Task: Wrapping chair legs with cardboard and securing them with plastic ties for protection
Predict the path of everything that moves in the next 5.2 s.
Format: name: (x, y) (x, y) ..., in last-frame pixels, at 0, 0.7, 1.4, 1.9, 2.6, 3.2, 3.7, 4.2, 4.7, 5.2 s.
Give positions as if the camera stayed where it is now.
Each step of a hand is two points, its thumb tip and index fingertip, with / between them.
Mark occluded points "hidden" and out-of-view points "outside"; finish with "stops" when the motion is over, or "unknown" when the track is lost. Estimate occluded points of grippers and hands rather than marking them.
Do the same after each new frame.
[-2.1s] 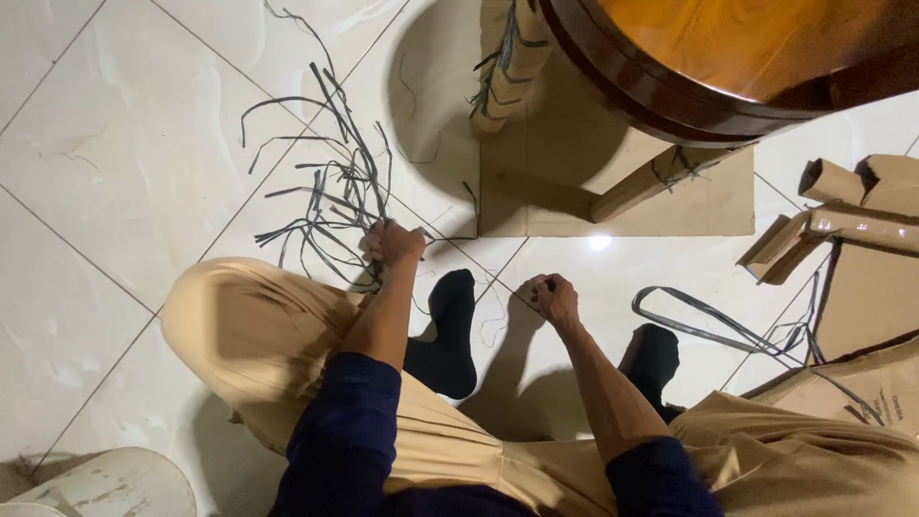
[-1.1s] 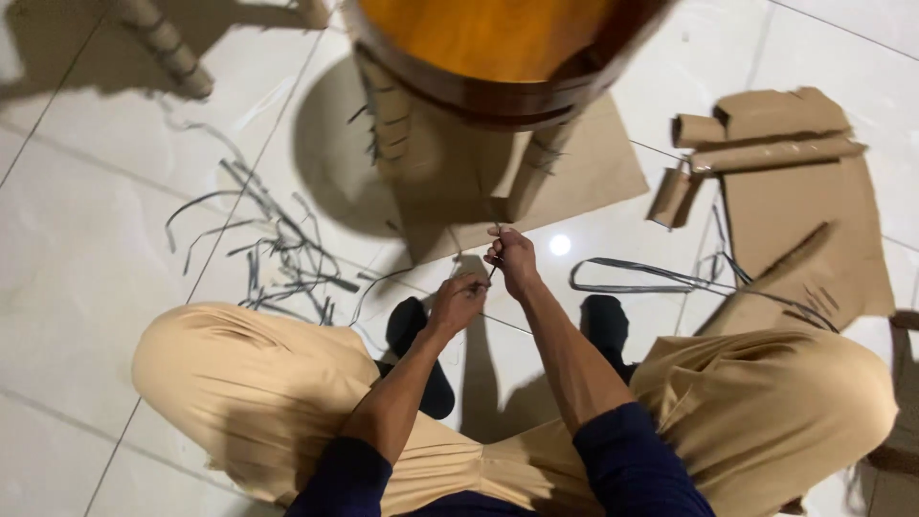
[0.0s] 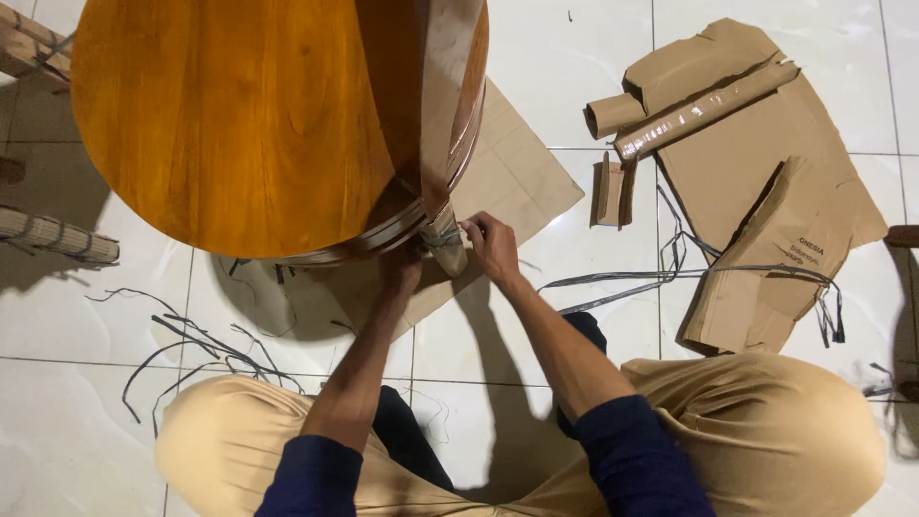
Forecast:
black plastic tie: (449, 238) (435, 262) (441, 268) (439, 269) (435, 266) (433, 266) (441, 257) (437, 240) (441, 240) (435, 229)
left hand: (413, 241)/(416, 231) (419, 271)/(428, 265) (440, 293)/(444, 288) (439, 290)/(445, 287) (427, 266)/(430, 260) (426, 265)/(432, 252) (442, 247)/(439, 273) (405, 237)/(409, 234) (389, 242)/(394, 251) (413, 240)/(417, 249)
right hand: (466, 225)/(464, 229) (444, 275)/(445, 274) (438, 272)/(427, 262) (443, 274)/(430, 263) (443, 269)/(436, 267) (438, 271)/(439, 267) (449, 263)/(445, 266) (456, 235)/(456, 240) (464, 221)/(465, 229) (458, 218)/(460, 221)

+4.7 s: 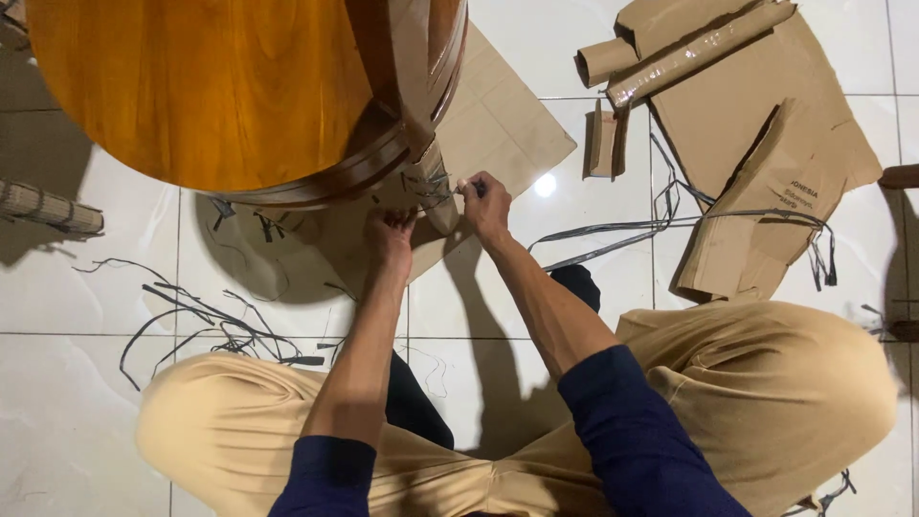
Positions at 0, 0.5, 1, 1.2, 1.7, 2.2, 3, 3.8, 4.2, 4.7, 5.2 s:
black plastic tie: (438, 200) (435, 187) (427, 187) (421, 182) (420, 178) (433, 180) (429, 191) (430, 197) (431, 190) (429, 183) (442, 192)
left hand: (385, 204)/(390, 212) (410, 198)/(414, 207) (410, 191)/(410, 207) (409, 190)/(405, 203) (410, 185)/(393, 195) (425, 180)/(425, 190) (427, 186)/(428, 191) (421, 190)/(419, 199) (421, 188)/(412, 191) (426, 189)/(404, 192) (417, 204)/(420, 206)
right hand: (461, 179)/(462, 187) (455, 174)/(457, 178) (445, 191)/(442, 184) (434, 189)/(435, 185) (434, 182)/(438, 188) (433, 194)/(430, 198) (431, 184)/(432, 181) (431, 196)/(430, 192) (436, 193)/(432, 190) (441, 190)/(438, 190) (453, 186)/(452, 190)

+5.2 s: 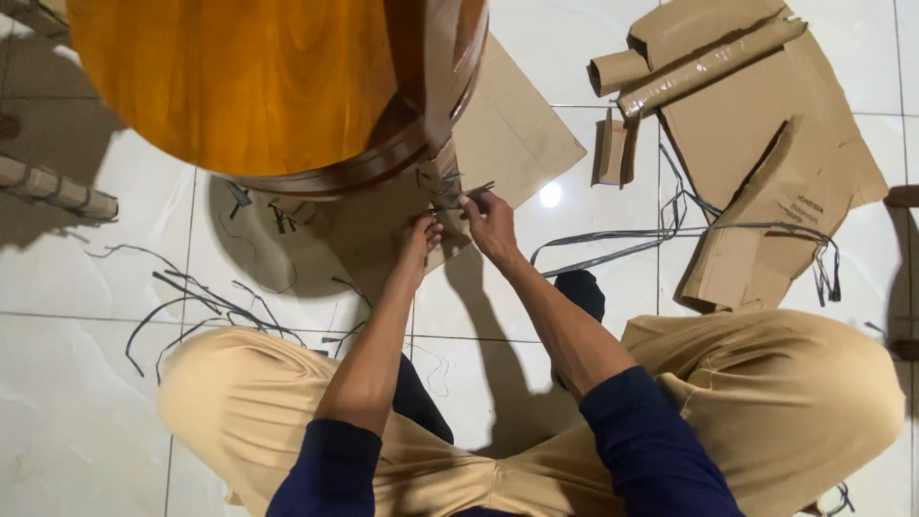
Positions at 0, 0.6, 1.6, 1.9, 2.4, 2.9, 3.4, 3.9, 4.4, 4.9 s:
black plastic tie: hidden (318, 316) (342, 299) (405, 285) (504, 226) (490, 217) (475, 224) (461, 230) (462, 239) (461, 240)
left hand: (427, 216)/(430, 218) (354, 307)/(334, 309) (366, 285)/(369, 294) (435, 301)/(441, 303) (446, 294)/(444, 286) (411, 190)/(428, 179) (436, 213)/(436, 215) (441, 225)/(445, 233) (449, 236)/(451, 247) (450, 244)/(453, 245)
right hand: (464, 199)/(463, 203) (454, 282)/(453, 282) (447, 289)/(450, 292) (413, 272)/(414, 285) (589, 220)/(584, 220) (480, 189)/(476, 182) (482, 220)/(480, 213) (483, 223)/(480, 227) (474, 246)/(473, 245) (472, 249)/(472, 249)

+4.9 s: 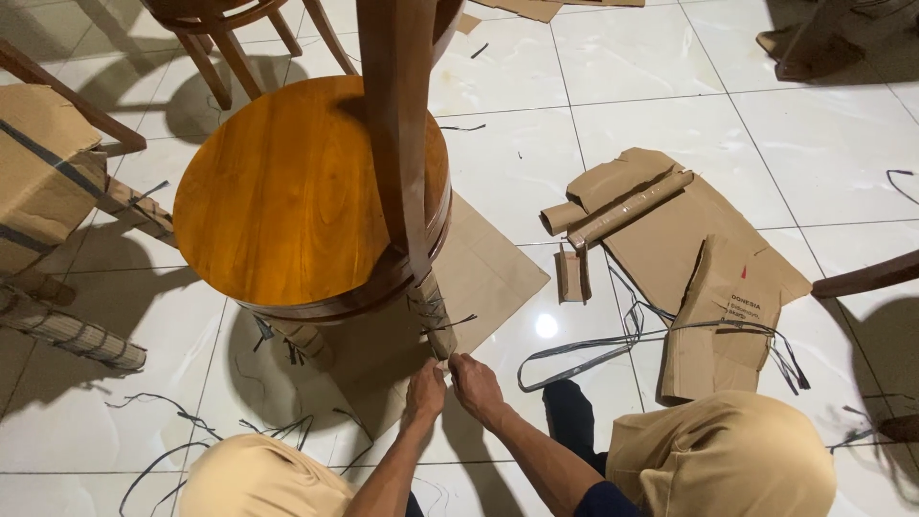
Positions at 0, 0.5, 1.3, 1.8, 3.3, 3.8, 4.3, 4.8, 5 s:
black plastic tie: (445, 365) (452, 364) (450, 362) (439, 363) (474, 356) (477, 362) (480, 352) (460, 370) (461, 371)
left hand: (436, 370)/(440, 370) (447, 370)/(448, 372) (448, 379)/(446, 382) (433, 371)/(435, 371) (417, 337)/(421, 338) (449, 348)/(461, 349) (468, 378)/(466, 376) (444, 360)/(451, 358) (438, 360)/(444, 361)
right hand: (455, 373)/(455, 372) (458, 367)/(455, 370) (453, 352)/(453, 357) (452, 350)/(454, 355) (506, 330)/(509, 339) (458, 286)/(463, 291) (469, 301)/(473, 305) (460, 372)/(458, 364) (467, 367)/(465, 364)

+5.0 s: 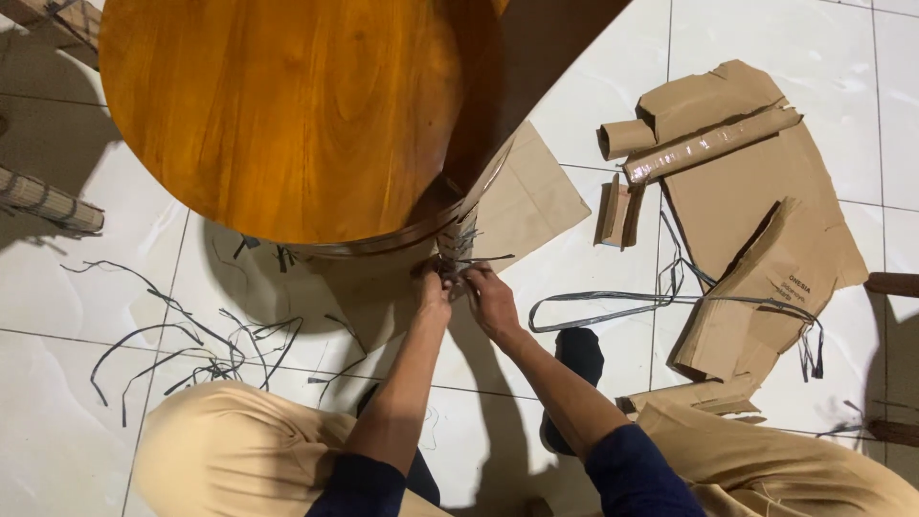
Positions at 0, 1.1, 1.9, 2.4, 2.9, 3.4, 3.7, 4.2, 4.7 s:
left hand: (429, 261)/(435, 262) (427, 263)/(421, 264) (443, 273)/(446, 276) (460, 266)/(454, 263) (464, 265)/(457, 281) (454, 259)/(457, 263) (420, 258)/(412, 258) (464, 260)/(455, 259) (431, 255)/(427, 256)

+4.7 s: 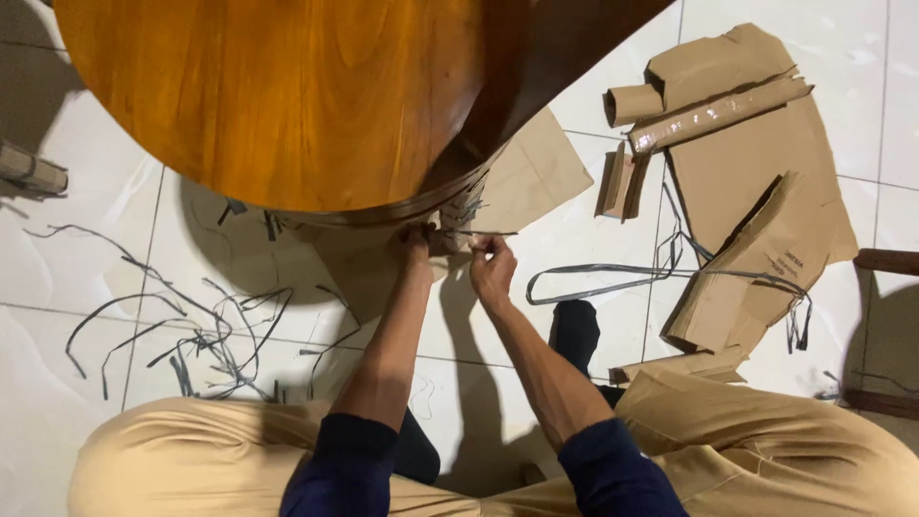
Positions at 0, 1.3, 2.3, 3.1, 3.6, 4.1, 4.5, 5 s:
left hand: (422, 223)/(417, 224) (458, 234)/(451, 236) (455, 239)/(453, 253) (453, 237)/(450, 246) (450, 235)/(448, 250) (454, 239)/(453, 244) (456, 246)/(452, 257) (452, 242)/(450, 248)
right hand: (476, 243)/(475, 242) (459, 252)/(465, 250) (463, 236)/(465, 237) (459, 245)/(459, 244) (461, 238)/(461, 237) (460, 244)/(457, 237) (462, 240)/(463, 238) (456, 251)/(453, 239)

